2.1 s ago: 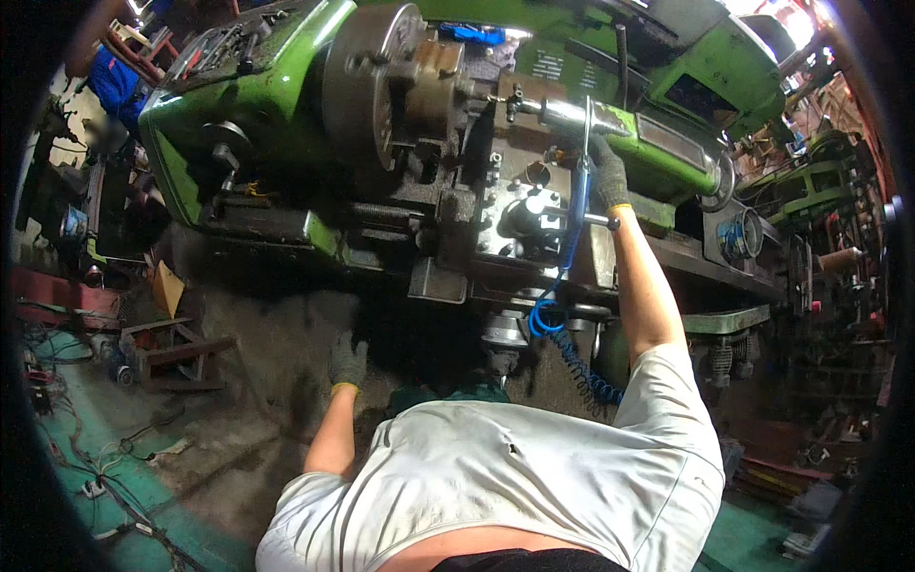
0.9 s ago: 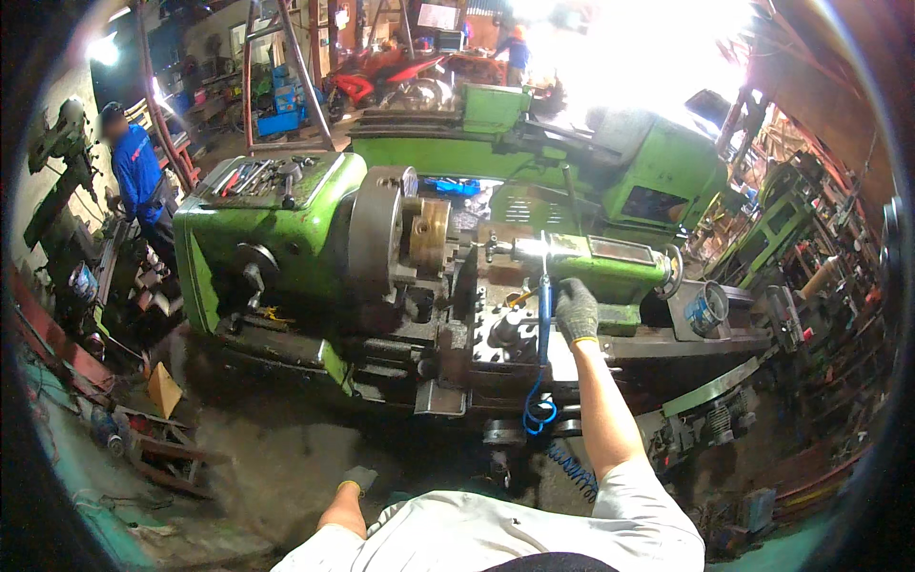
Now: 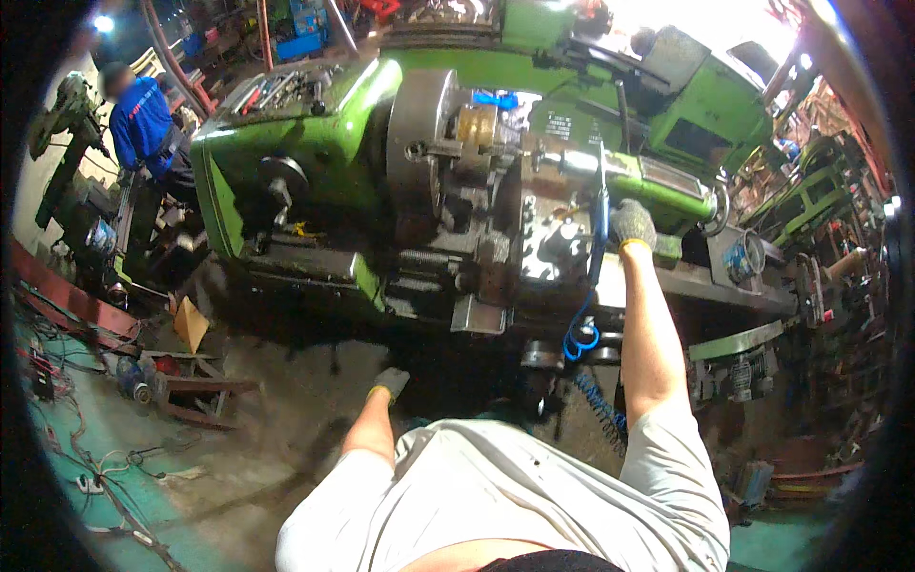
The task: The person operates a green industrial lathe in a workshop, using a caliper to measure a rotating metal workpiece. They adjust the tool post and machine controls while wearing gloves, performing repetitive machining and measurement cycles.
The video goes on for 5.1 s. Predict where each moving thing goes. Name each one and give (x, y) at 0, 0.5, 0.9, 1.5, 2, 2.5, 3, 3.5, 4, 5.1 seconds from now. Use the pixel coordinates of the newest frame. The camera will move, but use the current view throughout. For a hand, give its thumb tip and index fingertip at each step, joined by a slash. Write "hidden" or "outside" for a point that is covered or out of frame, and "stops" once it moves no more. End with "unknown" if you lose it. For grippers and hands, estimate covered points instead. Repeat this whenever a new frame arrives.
left hand: (408, 373)/(402, 376) (398, 388)/(391, 390) (402, 385)/(395, 385) (411, 386)/(403, 388) (434, 384)/(425, 382) (428, 404)/(418, 404) (430, 388)/(425, 390) (414, 397)/(411, 399) (416, 397)/(410, 398) (421, 390)/(415, 389)
right hand: (613, 211)/(620, 213) (612, 208)/(620, 212) (612, 209)/(619, 212) (587, 222)/(590, 221) (572, 213)/(578, 212) (579, 211)/(584, 213) (604, 216)/(610, 216) (604, 210)/(610, 210) (600, 210)/(607, 211) (609, 210)/(610, 207)

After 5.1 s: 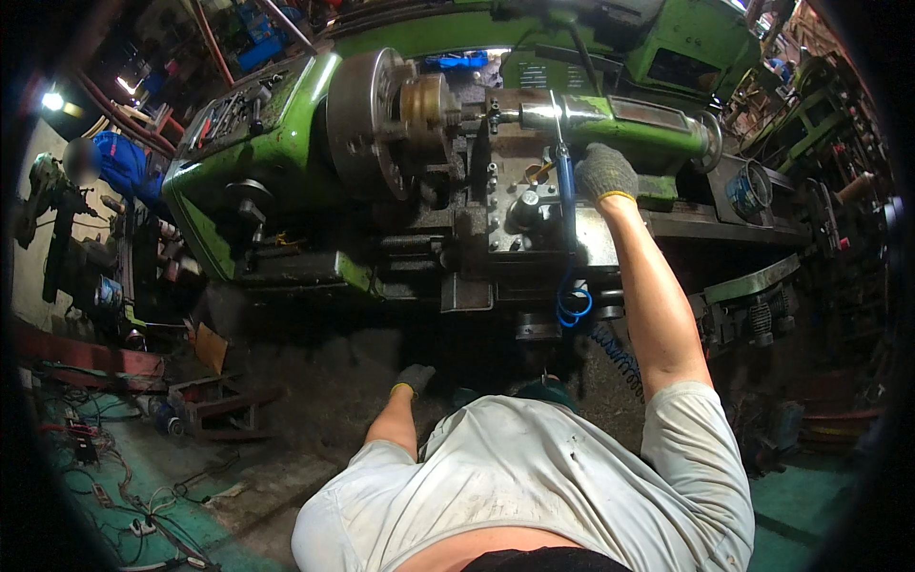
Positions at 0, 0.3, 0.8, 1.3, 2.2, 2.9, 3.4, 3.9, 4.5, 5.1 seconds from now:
left hand: (434, 370)/(429, 369) (440, 364)/(437, 365) (453, 376)/(451, 371) (454, 387)/(456, 386) (449, 372)/(447, 373) (459, 377)/(459, 373) (441, 374)/(437, 372) (417, 339)/(415, 341) (386, 285)/(386, 286) (382, 298)/(379, 301)
right hand: (584, 163)/(586, 159) (582, 162)/(581, 158) (565, 170)/(566, 162) (569, 168)/(568, 161) (578, 168)/(579, 159) (559, 167)/(561, 163) (576, 168)/(575, 157) (591, 168)/(592, 164) stops

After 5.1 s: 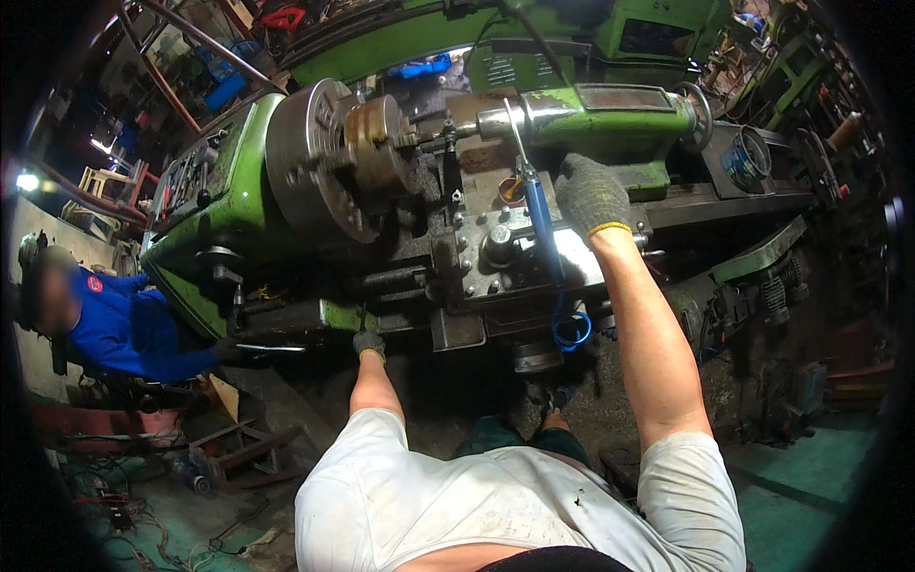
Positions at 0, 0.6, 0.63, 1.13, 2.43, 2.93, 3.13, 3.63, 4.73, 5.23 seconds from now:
blue air blow gun: (536, 207) (536, 207) (536, 207) (536, 207) (536, 207) (536, 207) (543, 203) (641, 309) (478, 149) (471, 153)
thin black lathe control lever: (365, 322) (365, 321) (365, 321) (364, 321) (359, 324) (379, 336) stops
left hand: (377, 333)/(375, 336) (376, 335)/(376, 340) (376, 335)/(376, 340) (377, 333)/(376, 340) (373, 329)/(362, 331) (409, 337)/(392, 335) (415, 298)/(400, 289) (511, 234)/(495, 217) (519, 231)/(506, 215) (517, 231)/(504, 215)
right hand: (567, 176)/(570, 170) (567, 173)/(571, 170) (567, 173)/(571, 170) (566, 176)/(570, 171) (567, 180)/(568, 175) (570, 195)/(582, 162) (535, 222)/(552, 189) (637, 320)/(616, 298) (473, 166)/(471, 144) (471, 170)/(469, 145)

